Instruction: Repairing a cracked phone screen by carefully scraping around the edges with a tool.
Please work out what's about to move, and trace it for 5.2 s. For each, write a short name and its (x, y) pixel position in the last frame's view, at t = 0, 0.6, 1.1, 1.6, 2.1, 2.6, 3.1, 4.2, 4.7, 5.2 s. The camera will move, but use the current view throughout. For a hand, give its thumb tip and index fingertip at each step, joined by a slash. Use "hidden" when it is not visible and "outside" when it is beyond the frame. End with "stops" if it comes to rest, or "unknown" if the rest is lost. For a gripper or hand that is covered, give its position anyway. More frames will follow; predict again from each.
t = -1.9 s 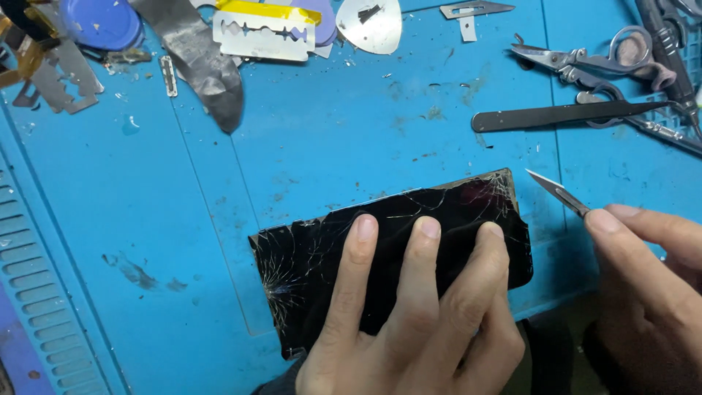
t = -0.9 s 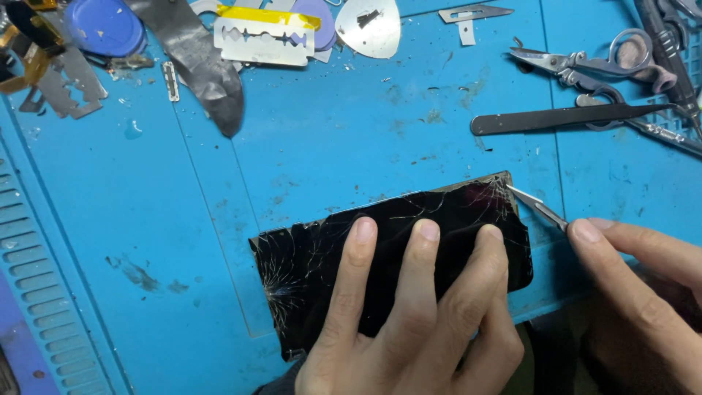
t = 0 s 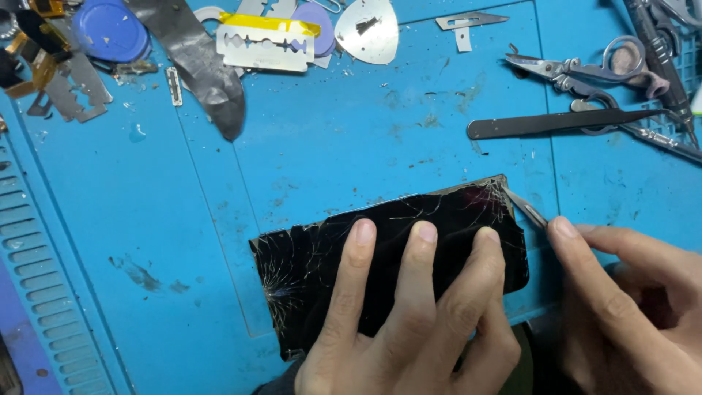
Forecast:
metal scalpel: (546, 226) (550, 227) (552, 213) (591, 193) (579, 189) (570, 188) (577, 176) (579, 174) (587, 174) (582, 188)
right hand: (567, 297)/(549, 228) (561, 319)/(542, 245) (580, 288)/(554, 227) (618, 188)/(601, 190) (596, 243)/(595, 190) (596, 260)/(578, 186) (616, 201)/(589, 170) (616, 219)/(576, 171) (610, 185)/(596, 167) (597, 241)/(589, 185)

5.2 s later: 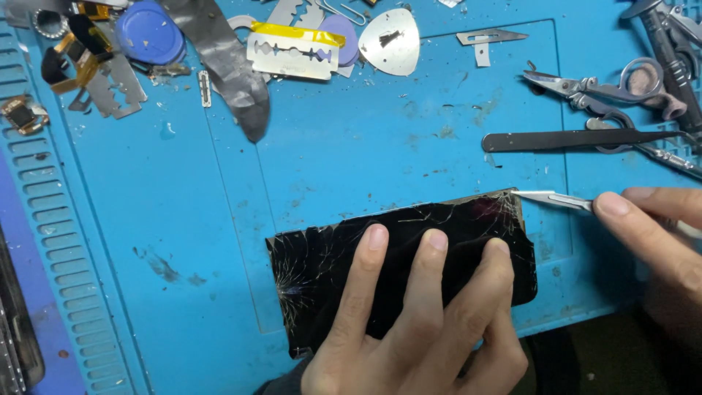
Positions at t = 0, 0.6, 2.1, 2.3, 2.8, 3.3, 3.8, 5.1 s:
metal scalpel: (590, 206) (578, 232) (554, 219) (580, 233) (561, 238) (554, 224) (561, 237) (553, 223)
left hand: (484, 290)/(489, 300) (482, 277)/(487, 292) (484, 286)/(487, 292) (487, 285)/(488, 296) (490, 283)/(491, 290) (488, 277)/(494, 286) (485, 283)/(490, 294) (486, 280)/(491, 293)
right hand: (603, 260)/(597, 204) (608, 296)/(594, 241) (577, 299)/(550, 225) (601, 269)/(591, 237) (573, 323)/(554, 243) (573, 317)/(548, 232) (571, 320)/(550, 249) (557, 302)/(542, 244)

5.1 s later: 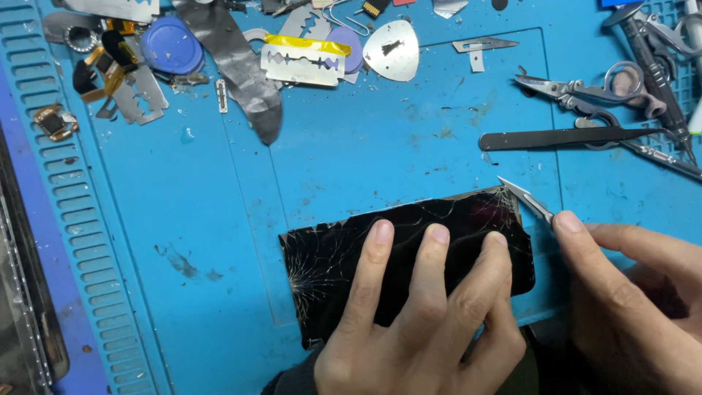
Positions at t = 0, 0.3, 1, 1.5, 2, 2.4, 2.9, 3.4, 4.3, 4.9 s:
metal scalpel: (551, 218) (585, 215) (610, 183) (598, 161) (597, 161) (594, 156) (596, 156) (595, 156) (597, 152) (605, 154)
black curved tweezers: (570, 137) (570, 137) (570, 137) (570, 137) (570, 137) (578, 110) (578, 112) (572, 115) (570, 121) (571, 131)
left hand: (483, 275)/(487, 287) (484, 278)/(485, 289) (469, 296)/(497, 287) (481, 273)/(490, 282) (486, 270)/(495, 285) (487, 270)/(494, 279) (483, 273)/(492, 284) (482, 277)/(490, 288) (487, 272)/(489, 289) (492, 269)/(488, 289)
right hand: (556, 297)/(540, 240) (601, 244)/(600, 208) (616, 175)/(646, 122) (627, 160)/(596, 139) (612, 176)/(582, 140) (621, 151)/(570, 148) (614, 163)/(572, 154) (633, 164)/(570, 152) (629, 162)/(565, 154) (624, 175)/(562, 165)

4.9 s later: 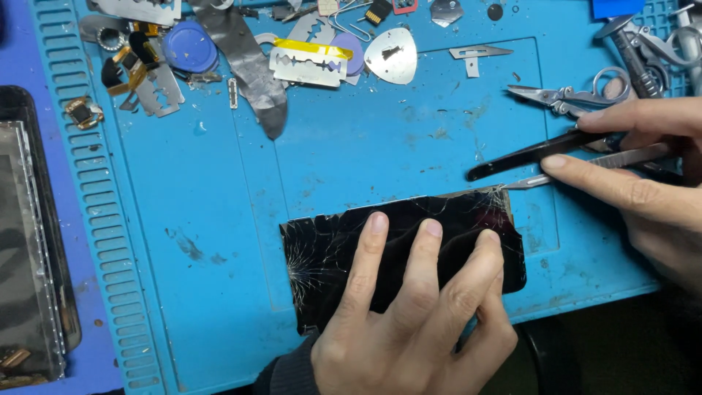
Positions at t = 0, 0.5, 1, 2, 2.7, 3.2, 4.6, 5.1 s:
metal scalpel: (588, 168) (586, 177) (590, 181) (588, 182) (589, 180) (587, 179) (587, 178) (584, 174)
black curved tweezers: (555, 146) (548, 140) (557, 92) stops
left hand: (480, 273)/(476, 291) (479, 262)/(478, 284) (476, 262)/(478, 282) (475, 273)/(473, 290) (475, 275)/(474, 293) (476, 278)/(477, 294) (481, 272)/(480, 284) (490, 264)/(487, 276)
right hand: (606, 188)/(548, 178) (598, 185)/(556, 157) (603, 185)/(566, 166) (606, 199)/(569, 180) (605, 197)/(568, 181) (605, 194)/(556, 182) (610, 197)/(560, 178) (609, 191)/(552, 176)

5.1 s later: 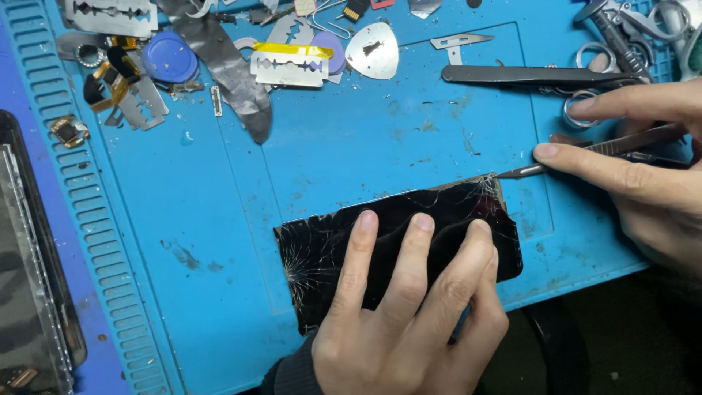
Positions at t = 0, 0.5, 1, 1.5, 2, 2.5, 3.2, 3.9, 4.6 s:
right hand: (609, 170)/(547, 158) (612, 180)/(537, 162) (606, 176)/(538, 167) (609, 183)/(536, 167) (605, 180)/(538, 170) (628, 191)/(555, 155) (617, 194)/(554, 157) (629, 190)/(552, 160) (613, 190)/(544, 163)

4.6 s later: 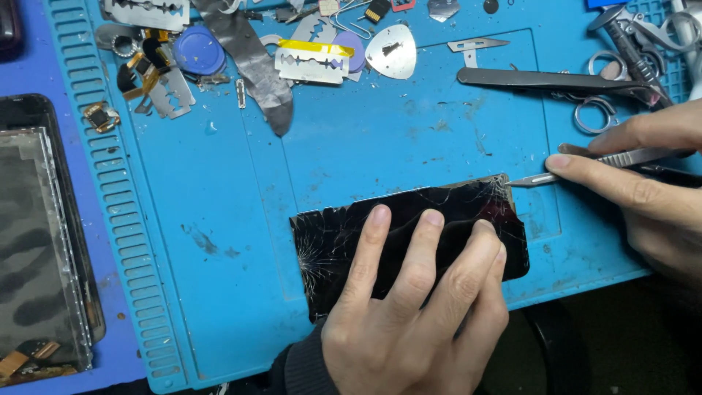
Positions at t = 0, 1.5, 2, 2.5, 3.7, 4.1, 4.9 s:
metal scalpel: (592, 167) (598, 165) (591, 188) (600, 172) (589, 167) (575, 200) (579, 206)
right hand: (621, 195)/(553, 167) (630, 173)/(587, 144) (623, 209)/(573, 170) (603, 192)/(577, 160) (611, 185)/(575, 152) (596, 236)/(557, 186) (604, 251)/(549, 190)

